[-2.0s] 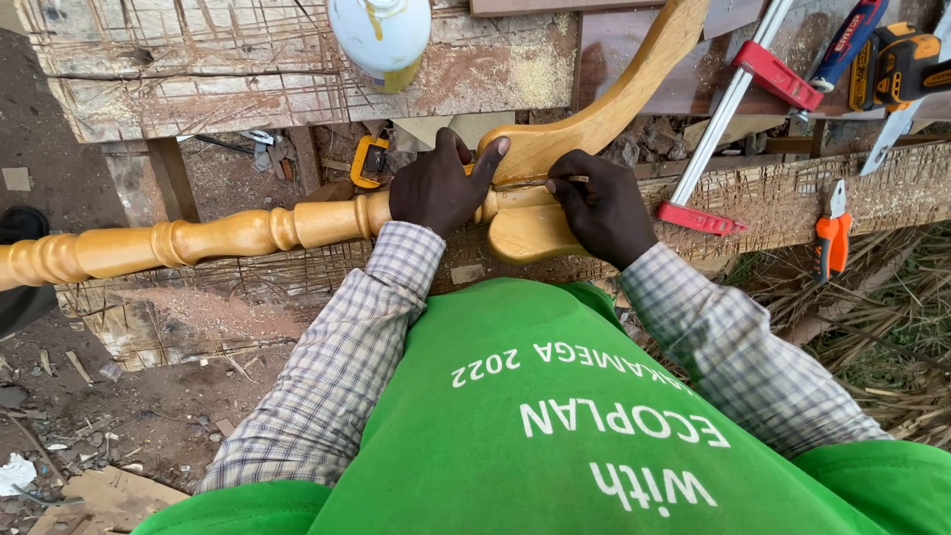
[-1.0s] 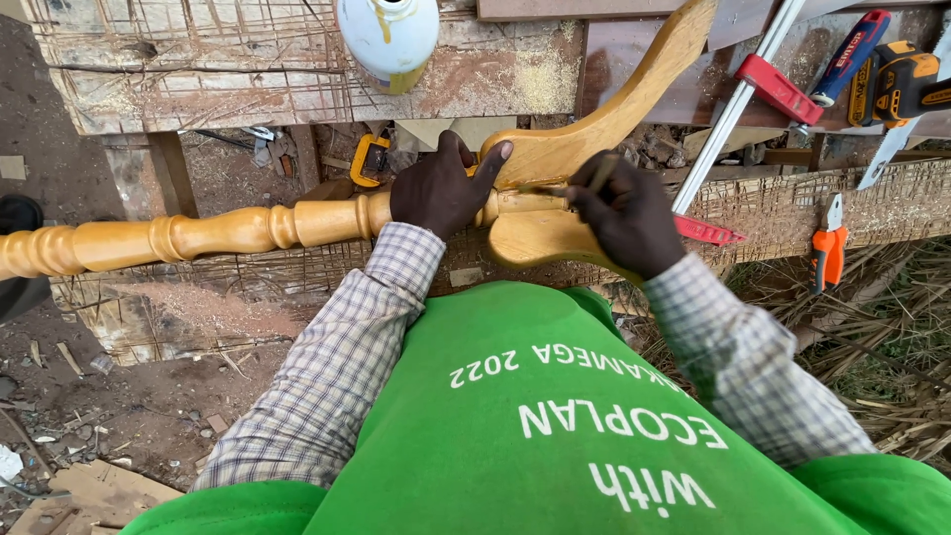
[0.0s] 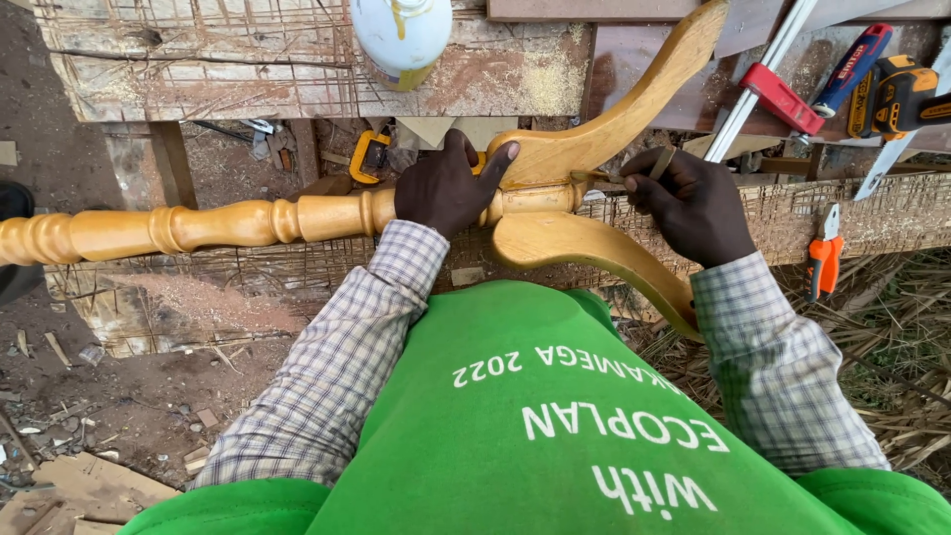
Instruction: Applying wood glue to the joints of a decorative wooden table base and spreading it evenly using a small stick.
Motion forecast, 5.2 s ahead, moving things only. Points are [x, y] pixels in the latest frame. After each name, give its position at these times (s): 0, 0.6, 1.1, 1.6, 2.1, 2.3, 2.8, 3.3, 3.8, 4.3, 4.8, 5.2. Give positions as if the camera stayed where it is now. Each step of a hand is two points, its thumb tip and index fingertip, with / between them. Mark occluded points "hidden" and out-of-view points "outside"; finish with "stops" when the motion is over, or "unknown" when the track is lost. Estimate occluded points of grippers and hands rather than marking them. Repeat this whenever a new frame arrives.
varnished wooden table base with curved legs: [349, 215] [348, 216] [348, 216] [347, 216] [348, 216] [346, 216] [350, 215] [353, 218] [378, 218] [388, 218] stops
small wooden stick: [615, 180] [547, 191] [556, 189] [579, 181] [585, 176] [556, 192] [583, 179] [625, 169] [620, 189] [626, 208] [632, 185] [638, 176]
right hand: [630, 180]/[622, 181] [562, 187]/[552, 186] [570, 181]/[565, 186] [588, 177]/[585, 181] [595, 168]/[592, 173] [578, 175]/[576, 180] [604, 164]/[602, 170] [634, 161]/[629, 166] [640, 202]/[621, 178] [639, 228]/[622, 216] [652, 184]/[637, 177] [632, 178]/[623, 195]

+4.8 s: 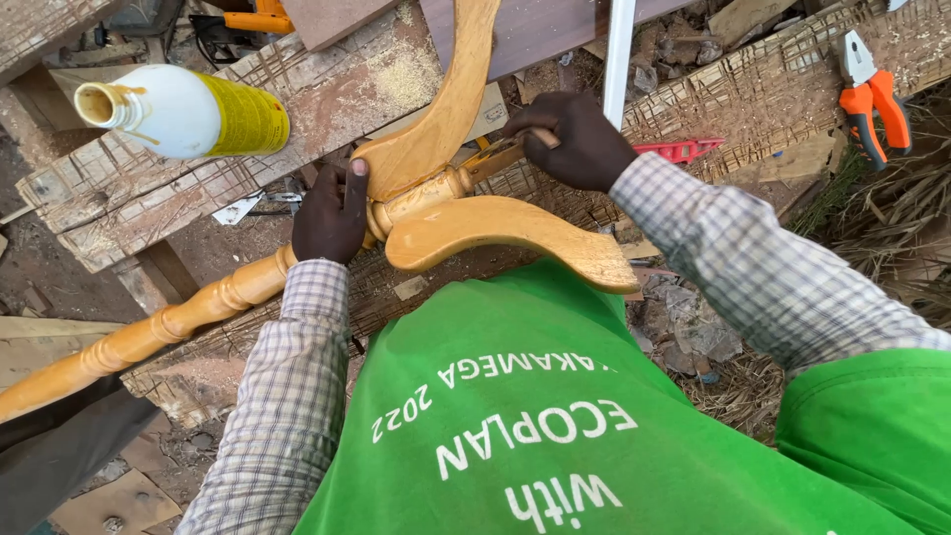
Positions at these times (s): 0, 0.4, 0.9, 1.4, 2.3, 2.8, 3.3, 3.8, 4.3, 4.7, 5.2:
varnished wooden table base with curved legs: [269, 273] [271, 271] [266, 269] [252, 278] [262, 277] [292, 265] stops
small wooden stick: [502, 146] [506, 132] [506, 113] [413, 166] [413, 190] [364, 211] [343, 221] [355, 220] [373, 211] [361, 206] [373, 201]
left hand: [355, 157]/[357, 186] [356, 156]/[357, 185] [355, 158]/[357, 186] [314, 148]/[336, 180] [302, 177]/[335, 192] [367, 234]/[358, 199] [365, 231]/[356, 190] [358, 235]/[346, 194] [349, 237]/[339, 196] [354, 236]/[344, 190] [355, 234]/[345, 189]
right hand: [525, 134]/[504, 135] [501, 137]/[500, 159] [515, 120]/[523, 139] [437, 151]/[418, 148] [428, 198]/[421, 198] [382, 222]/[378, 222] [360, 237]/[361, 236] [384, 246]/[375, 243] [408, 236]/[393, 234] [374, 202]/[370, 205] [389, 200]/[384, 206]

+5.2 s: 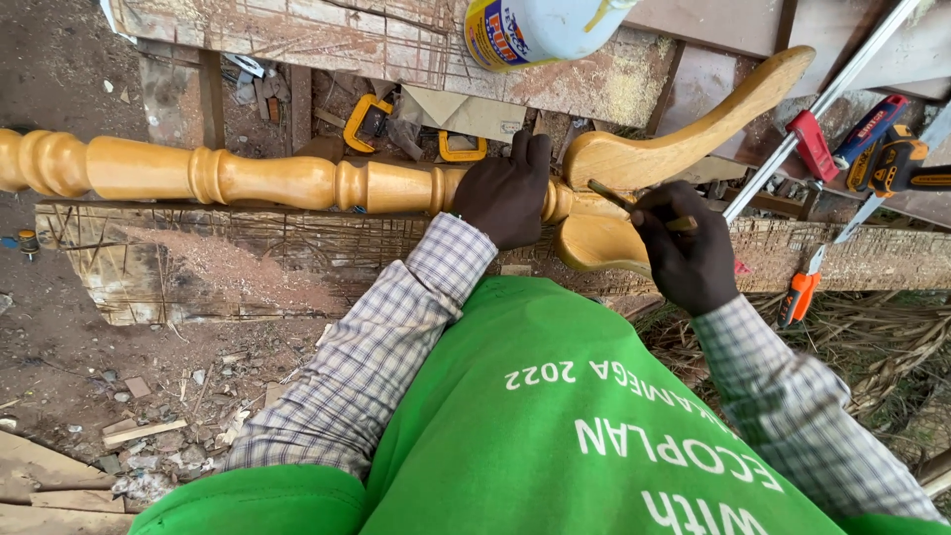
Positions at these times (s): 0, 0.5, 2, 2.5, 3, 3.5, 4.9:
small wooden stick: [615, 198] [655, 200] [649, 200] [603, 193] [607, 197] [594, 191] [611, 179]
left hand: [518, 202]/[541, 157] [517, 200]/[541, 155] [519, 206]/[544, 154] [517, 205]/[542, 155] [517, 205]/[541, 154] [520, 205]/[543, 152] [525, 214]/[509, 164]
right hand: [636, 207]/[633, 210] [662, 215]/[659, 212] [660, 206]/[660, 202] [611, 196]/[608, 197] [620, 214]/[623, 195] [607, 202]/[602, 208] [629, 197]/[613, 174]

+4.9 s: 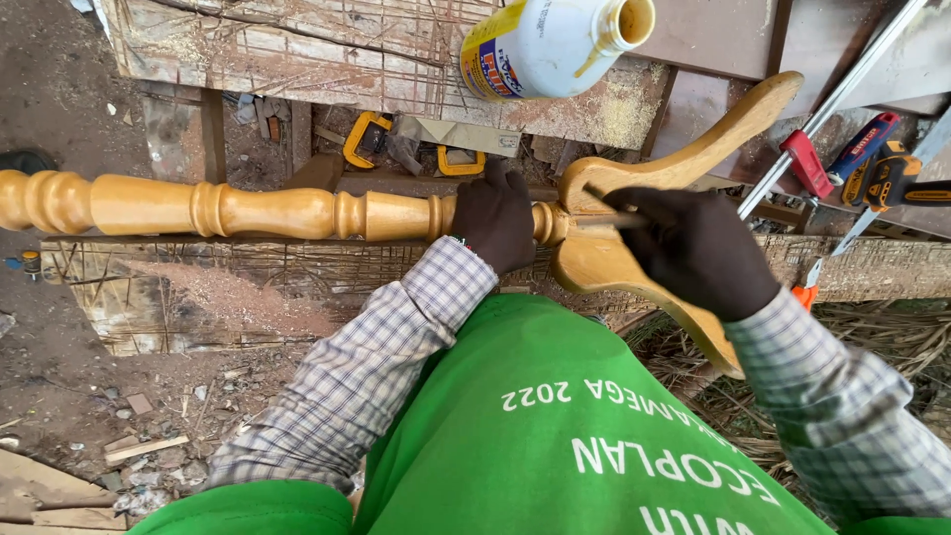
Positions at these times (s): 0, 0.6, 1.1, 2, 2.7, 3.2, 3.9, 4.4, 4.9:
small wooden stick: [606, 208] [545, 192] [552, 195] [569, 201] [591, 215] [604, 224] [641, 218] [600, 221] [653, 222]
left hand: [523, 235]/[506, 187] [494, 236]/[487, 201] [497, 235]/[488, 203] [495, 237]/[485, 198] [491, 234]/[485, 193] [496, 236]/[484, 196] [496, 241]/[481, 200] stops
right hand: [625, 225]/[609, 203] [548, 189]/[543, 181] [532, 196]/[543, 191] [580, 217]/[566, 202] [590, 246]/[583, 245] [619, 245]/[607, 232] [664, 228]/[657, 221] [616, 224]/[623, 216] [666, 222]/[682, 220]

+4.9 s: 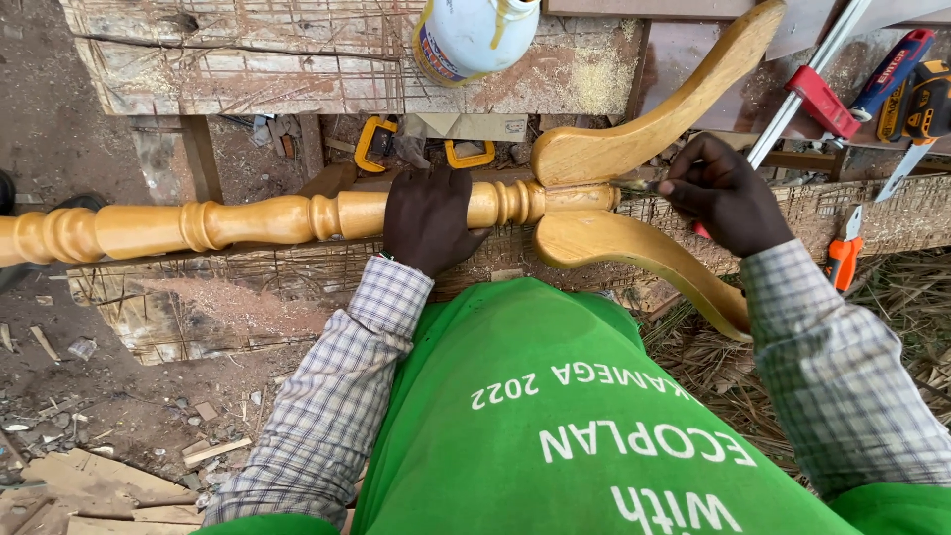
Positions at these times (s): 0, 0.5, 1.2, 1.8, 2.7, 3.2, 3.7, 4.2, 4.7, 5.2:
small wooden stick: [642, 186] [587, 188] [588, 197] [651, 182] [661, 185] [631, 187] [630, 189] [575, 199] [659, 196] [659, 201]
left hand: [484, 225]/[459, 188] [484, 225]/[459, 190] [483, 226]/[458, 189] [483, 226]/[459, 189] [483, 226]/[459, 188] [484, 226]/[459, 188] [482, 226]/[457, 188] [482, 228]/[458, 186] [485, 228]/[459, 190] [430, 251]/[407, 198]
right hand: [656, 185]/[672, 180] [602, 187]/[604, 185] [607, 198]/[610, 192] [667, 189]/[672, 181] [670, 189]/[675, 186] [636, 191]/[647, 189] [637, 199]/[645, 201] [588, 205]/[597, 209] [678, 202]/[680, 196] [673, 211]/[687, 211]

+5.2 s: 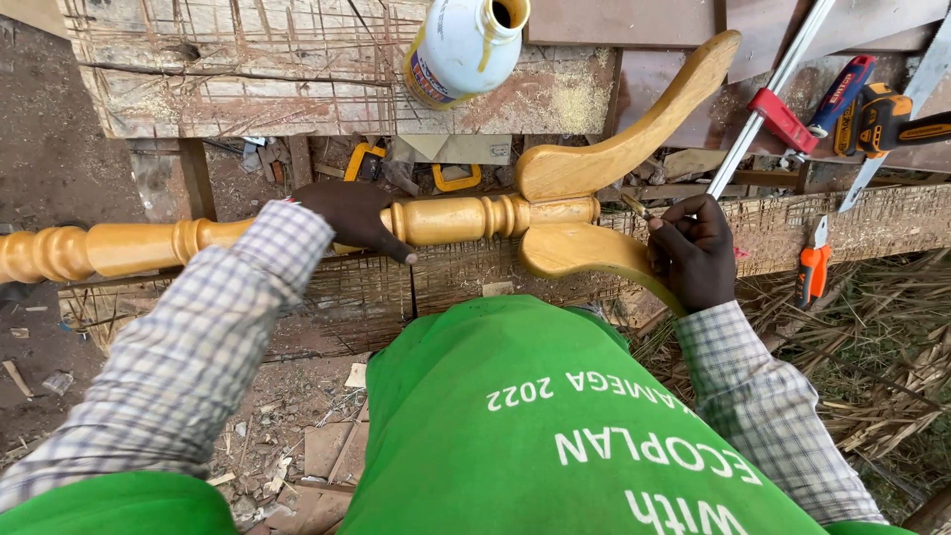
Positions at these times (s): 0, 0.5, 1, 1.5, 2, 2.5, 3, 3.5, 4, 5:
varnished wooden table base with curved legs: [357, 227] [355, 229] [361, 231] [366, 230] [366, 227] [366, 228] [359, 229] [351, 230] [355, 238] [367, 323]
small wooden stick: [639, 210] [548, 221] [537, 214] [528, 228] [553, 225] [547, 221] [555, 221] [644, 208] [682, 257] hidden
left hand: [423, 263]/[399, 215] [422, 253]/[396, 221] [421, 249]/[398, 222] [422, 247]/[393, 227] [423, 246]/[395, 225] [426, 250]/[398, 218] [423, 252]/[396, 214] [428, 249]/[394, 215] [412, 259]/[414, 215] [424, 349]/[428, 316]
right hand: [652, 219]/[665, 219] [555, 250]/[564, 248] [545, 244]/[550, 257] [534, 258]/[537, 269] [557, 262]/[560, 265] [561, 245]/[560, 250] [571, 240]/[580, 233] [650, 220]/[656, 214] [681, 276]/[694, 282] [913, 397]/[905, 413]

